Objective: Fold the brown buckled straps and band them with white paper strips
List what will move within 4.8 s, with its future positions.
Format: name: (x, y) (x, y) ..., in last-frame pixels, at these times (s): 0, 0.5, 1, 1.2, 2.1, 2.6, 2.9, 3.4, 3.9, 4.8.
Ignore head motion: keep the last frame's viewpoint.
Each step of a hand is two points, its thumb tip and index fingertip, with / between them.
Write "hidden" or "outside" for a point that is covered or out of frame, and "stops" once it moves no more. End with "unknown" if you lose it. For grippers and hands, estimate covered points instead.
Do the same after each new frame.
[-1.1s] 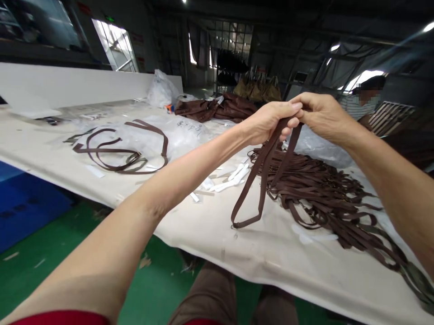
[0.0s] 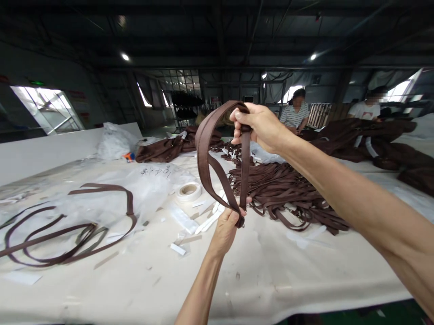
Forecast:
brown buckled strap: (217, 144) (269, 251) (269, 259) (275, 259) (262, 257) (276, 268) (259, 276) (243, 265) (242, 270) (245, 258)
left hand: (238, 212)/(244, 218) (222, 252)/(224, 257) (233, 257)/(235, 253) (234, 261)/(234, 258) (235, 258)/(236, 257) (237, 253)/(237, 255) (240, 253)/(239, 258) (240, 252)/(239, 257) (237, 256)/(240, 257) (237, 264)/(244, 246)
right hand: (231, 111)/(234, 118) (317, 265)/(320, 257) (315, 271)/(313, 271) (316, 270)/(315, 272) (290, 264)/(286, 261) (284, 267)/(286, 275) (267, 259)/(269, 266) (259, 261)/(254, 260) (260, 260)/(255, 264) (255, 252)/(249, 249)

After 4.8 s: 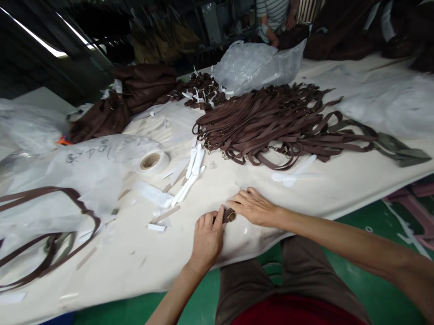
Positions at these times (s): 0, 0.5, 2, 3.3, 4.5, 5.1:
brown buckled strap: (227, 216) (228, 211) (234, 194) (244, 207) (237, 212) (241, 213)
white paper strip: (284, 179) (284, 179) (250, 194) (242, 215) (243, 215) (238, 206)
left hand: (220, 223)/(224, 205) (221, 219)/(223, 209) (230, 206)/(230, 211) (237, 218)/(238, 209) (235, 219)/(236, 213) (236, 221)/(239, 206)
right hand: (237, 208)/(231, 205) (237, 215)/(229, 201) (258, 196)/(262, 202) (246, 224)/(246, 224) (240, 206)/(235, 209) (229, 195)/(230, 197)

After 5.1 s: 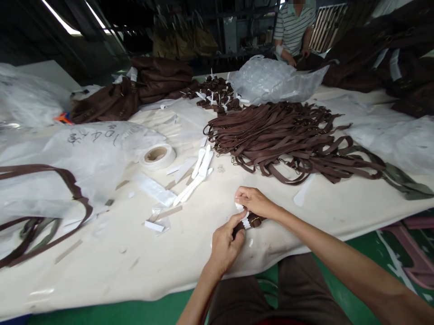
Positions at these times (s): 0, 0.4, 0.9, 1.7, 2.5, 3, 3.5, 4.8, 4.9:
brown buckled strap: hidden hidden hidden hidden hidden (259, 162) (269, 164) (181, 69) (163, 62)
left hand: (241, 232)/(245, 216) (241, 228)/(248, 218) (242, 231)/(249, 222) (219, 229)/(225, 228) (241, 196)/(242, 198) (257, 159)/(258, 159) (257, 164)/(257, 165) (185, 162)/(207, 165) (175, 176)/(193, 179)
right hand: (236, 203)/(237, 204) (236, 194)/(237, 196) (236, 194)/(238, 198) (268, 101)/(264, 111) (293, 196)/(288, 199) (296, 188)/(292, 193) (278, 155)/(274, 146) outside outside

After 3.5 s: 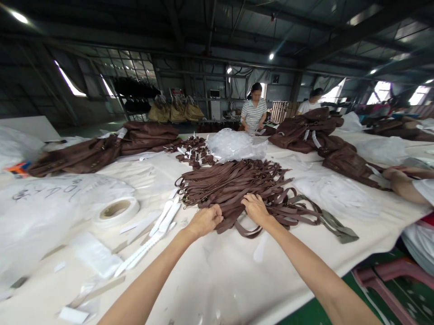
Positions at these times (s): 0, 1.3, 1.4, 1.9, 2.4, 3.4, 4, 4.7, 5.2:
brown buckled strap: (232, 217) (147, 167) (137, 164) (149, 159) (156, 162) (207, 283) (187, 281) (199, 309) (170, 300)
left hand: (220, 218)/(220, 218) (135, 226)/(156, 225) (123, 238)/(142, 240) (135, 251)/(150, 245) (181, 238)/(189, 238) (150, 286)/(159, 282) (152, 286)/(162, 281) (155, 285)/(164, 283) (155, 287)/(165, 284)
right hand: (241, 207)/(238, 199) (132, 105)/(140, 113) (127, 107)/(135, 115) (128, 111)/(142, 112) (106, 116)/(109, 114) (254, 290)/(256, 291) (215, 287)/(200, 276) (206, 291)/(211, 298) (197, 286)/(188, 288)

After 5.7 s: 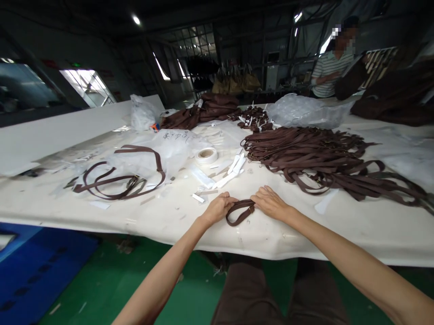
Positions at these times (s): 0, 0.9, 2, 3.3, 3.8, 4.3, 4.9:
brown buckled strap: (241, 210) (245, 205) (248, 202) (272, 208) (272, 211) (272, 210) (268, 211)
white paper strip: (326, 201) (326, 201) (319, 222) (270, 221) (270, 215) (265, 211) (264, 213)
left hand: (232, 202)/(239, 203) (236, 207)/(238, 203) (238, 206)/(237, 203) (263, 212)/(263, 212) (261, 215)/(263, 212) stops
right hand: (256, 204)/(254, 204) (257, 207)/(254, 204) (322, 225)/(316, 232) (270, 225)/(272, 237) (274, 220)/(272, 231) (266, 212)/(271, 218) (263, 212)/(268, 210)

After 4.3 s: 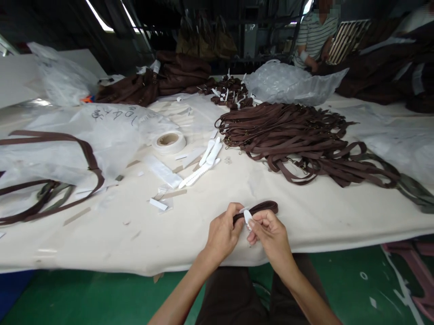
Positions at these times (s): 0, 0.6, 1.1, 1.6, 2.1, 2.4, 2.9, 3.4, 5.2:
brown buckled strap: (255, 211) (250, 212) (243, 219) (249, 218) (254, 215) (248, 228) (249, 227) (245, 213) hidden
white paper strip: (248, 218) (246, 219) (247, 223) (244, 206) (246, 205) (258, 223) (258, 232) (255, 206) hidden
left hand: (240, 220)/(243, 212) (239, 219)/(243, 214) (239, 221)/(241, 215) (243, 223)/(248, 214) (242, 228)/(252, 212) (239, 241)/(244, 214) (239, 232)/(242, 226) (209, 210)/(218, 207) (193, 183)/(193, 177)
right hand: (249, 219)/(254, 222) (245, 215)/(251, 212) (246, 207)/(244, 212) (239, 193)/(240, 195) (241, 187)/(241, 193) (259, 225)/(248, 207) (253, 228)/(252, 230) (253, 214)/(253, 213) unknown

